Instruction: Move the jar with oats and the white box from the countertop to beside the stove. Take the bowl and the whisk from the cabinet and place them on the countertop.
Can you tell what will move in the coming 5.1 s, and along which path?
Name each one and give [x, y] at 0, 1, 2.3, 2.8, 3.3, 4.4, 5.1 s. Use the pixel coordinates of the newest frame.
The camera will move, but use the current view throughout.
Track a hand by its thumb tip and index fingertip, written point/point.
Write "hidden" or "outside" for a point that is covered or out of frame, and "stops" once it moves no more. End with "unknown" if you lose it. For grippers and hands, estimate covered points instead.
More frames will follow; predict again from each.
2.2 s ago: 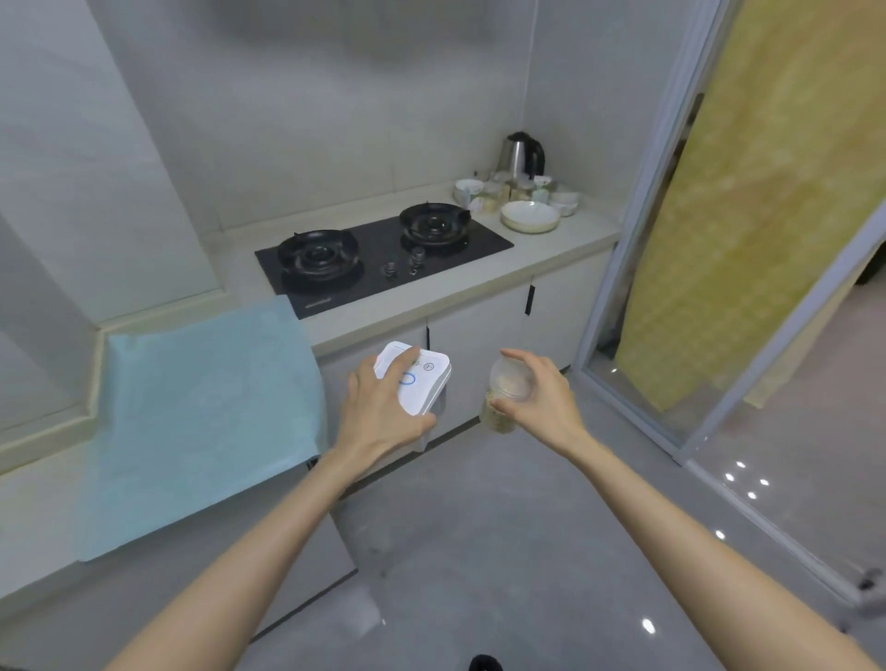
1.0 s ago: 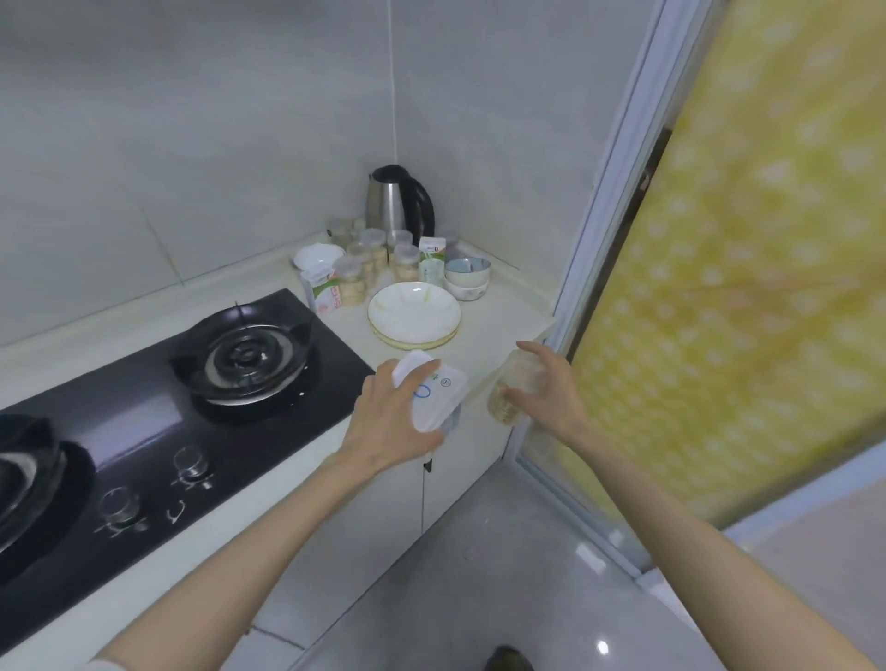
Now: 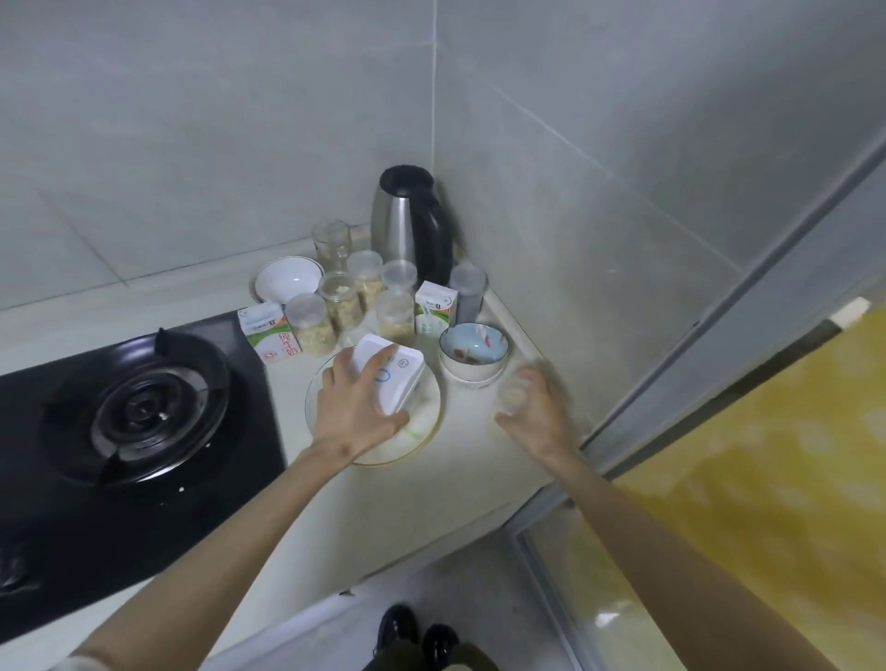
clear jar of oats: [518, 397] [505, 411] hidden hidden hidden hidden hidden
left hand: [403, 414]/[388, 347] [295, 420]/[286, 383] outside outside outside outside outside
right hand: [500, 422]/[519, 382] [395, 425]/[377, 399] outside outside outside outside outside

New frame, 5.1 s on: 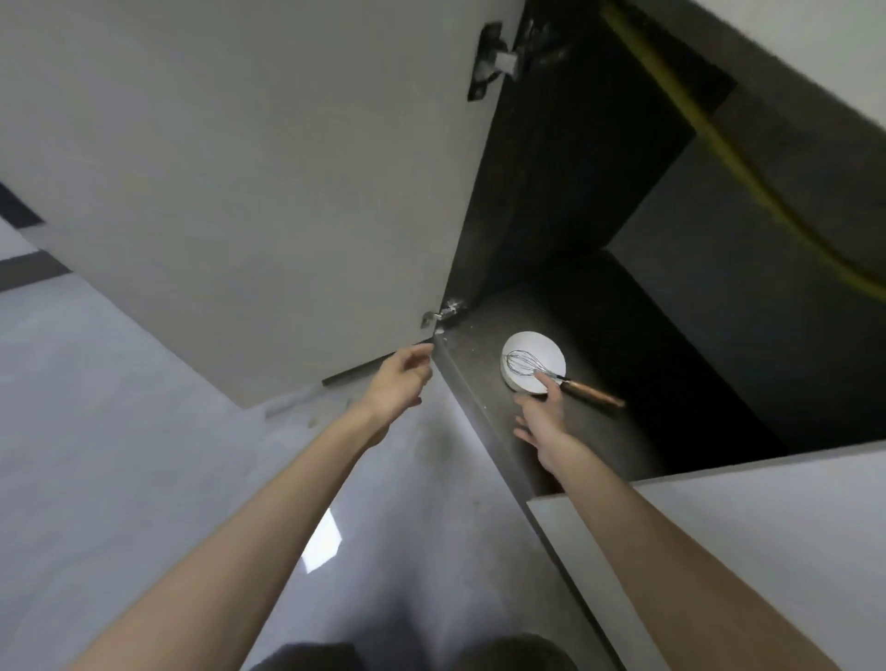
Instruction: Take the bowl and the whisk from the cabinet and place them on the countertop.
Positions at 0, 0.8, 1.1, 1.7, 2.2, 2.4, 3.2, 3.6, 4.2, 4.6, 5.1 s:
white cabinet door with black handle: [277, 194] [277, 194] [277, 194] [277, 194] [277, 194] [277, 194] [277, 194] [171, 199] [154, 145] hidden hidden
white bowl: [533, 362] [533, 363] [528, 365] [461, 388] [298, 495] hidden hidden hidden hidden hidden hidden
whisk with wooden handle: [559, 379] [564, 378] [561, 382] [506, 379] [397, 388] hidden hidden hidden hidden hidden hidden
left hand: [425, 369]/[432, 345] [470, 370]/[476, 356] [470, 367]/[475, 352] [438, 387]/[434, 374] [305, 512]/[299, 437] unknown
right hand: [519, 399]/[530, 374] [537, 371]/[544, 360] [542, 382]/[538, 363] [501, 400]/[478, 377] [423, 438]/[337, 420] [244, 323]/outside unknown

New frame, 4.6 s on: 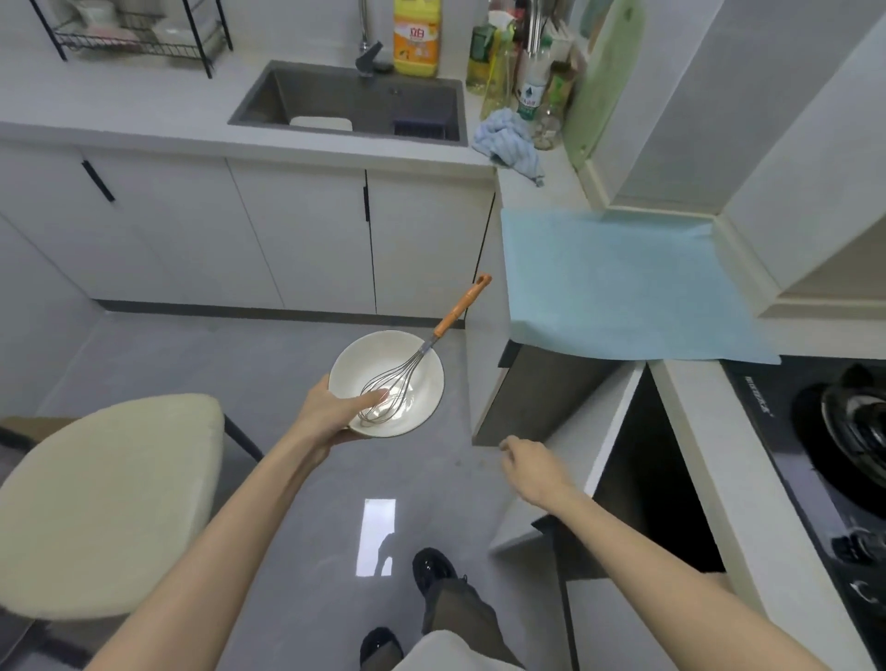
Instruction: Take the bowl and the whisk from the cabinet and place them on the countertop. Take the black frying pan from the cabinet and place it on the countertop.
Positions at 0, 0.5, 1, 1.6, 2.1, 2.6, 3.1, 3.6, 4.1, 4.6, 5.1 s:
white cabinet door with black handle: [581, 450] [609, 480] stops
white bowl: [386, 383] [352, 392] [299, 252] [204, 117] [90, 47] [11, 24] outside outside outside outside hidden
whisk with wooden handle: [426, 346] [401, 354] [342, 229] [241, 102] [125, 37] [39, 12] outside outside outside outside hidden
left hand: [390, 393]/[372, 369] [361, 397]/[342, 368] [293, 267]/[270, 238] [176, 126]/[161, 115] [56, 57]/[52, 49] outside outside outside outside outside [154, 11]/[172, 8]
right hand: [504, 453]/[500, 448] [383, 353]/[384, 362] [331, 245]/[332, 256] [235, 127]/[238, 137] [122, 57]/[128, 68] [35, 27]/[47, 38] outside outside outside [38, 11]/[47, 18] [187, 34]/[194, 37]

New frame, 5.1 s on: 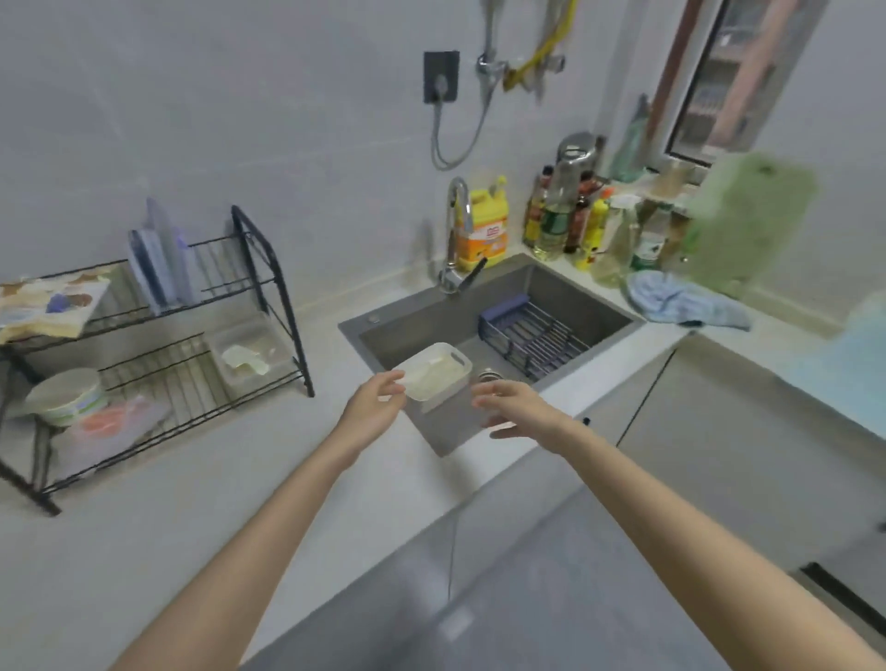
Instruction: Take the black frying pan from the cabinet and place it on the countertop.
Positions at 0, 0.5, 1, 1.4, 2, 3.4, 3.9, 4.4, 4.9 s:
left hand: [399, 393]/[404, 372] [731, 399]/[739, 382] outside outside outside outside outside unknown
right hand: [475, 400]/[468, 395] [816, 447]/[804, 438] outside outside outside outside unknown

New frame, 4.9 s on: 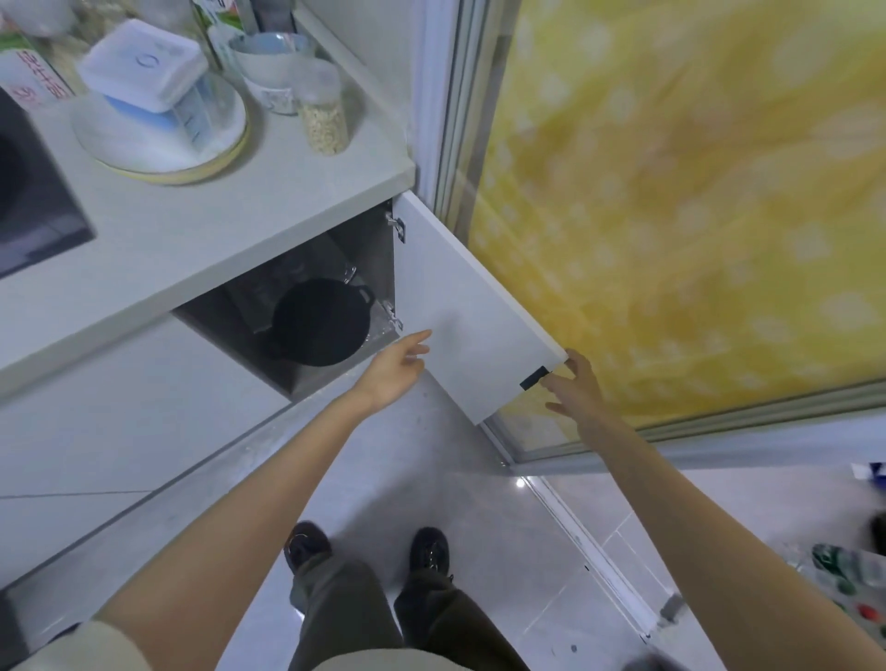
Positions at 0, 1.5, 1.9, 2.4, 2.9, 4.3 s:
white cabinet door with black handle: [464, 315] [477, 293] stops
black frying pan: [320, 322] [320, 322] [320, 322] [323, 329] [328, 335] [280, 388]
left hand: [416, 362]/[429, 332] [303, 373]/[308, 369] [300, 356]/[298, 355] [292, 356]/[290, 354] [300, 365]/[290, 356] [271, 465]/[261, 444]
right hand: [539, 379]/[564, 349] [343, 356]/[340, 354] [346, 347]/[342, 344] [349, 342]/[345, 337] [346, 372]/[321, 352] [424, 375]/[387, 342]

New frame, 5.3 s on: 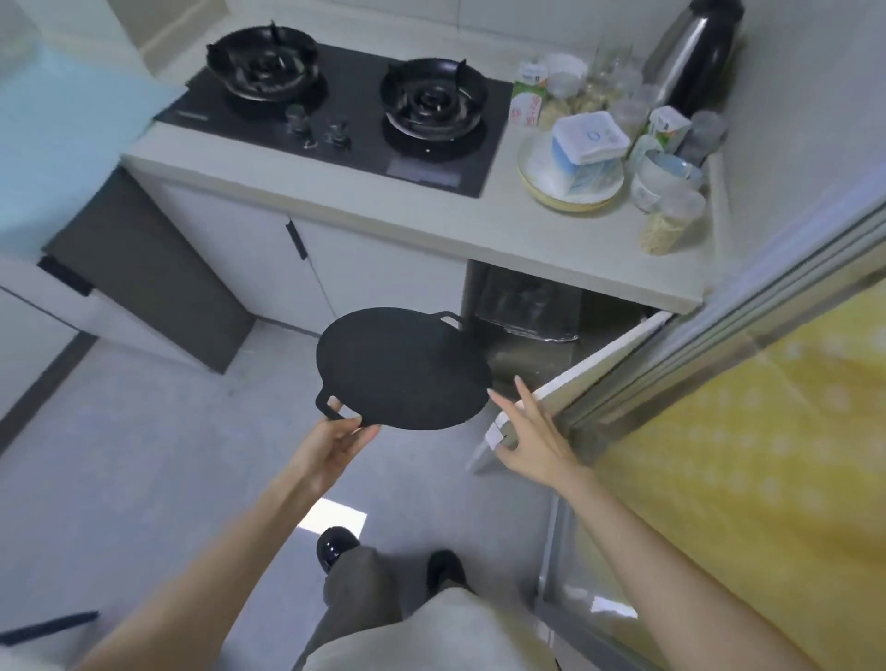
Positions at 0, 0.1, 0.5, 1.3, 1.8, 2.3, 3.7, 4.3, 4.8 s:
white cabinet door with black handle: [574, 385] [560, 371] [493, 353] hidden hidden hidden hidden hidden hidden
black frying pan: [404, 368] [365, 357] [171, 340] outside outside outside outside outside outside
left hand: [359, 427]/[359, 390] [322, 422]/[320, 382] [102, 424]/[104, 390] outside outside outside outside outside unknown
right hand: [501, 446]/[490, 391] [467, 427]/[442, 376] [317, 368]/[240, 356] outside outside outside outside outside outside

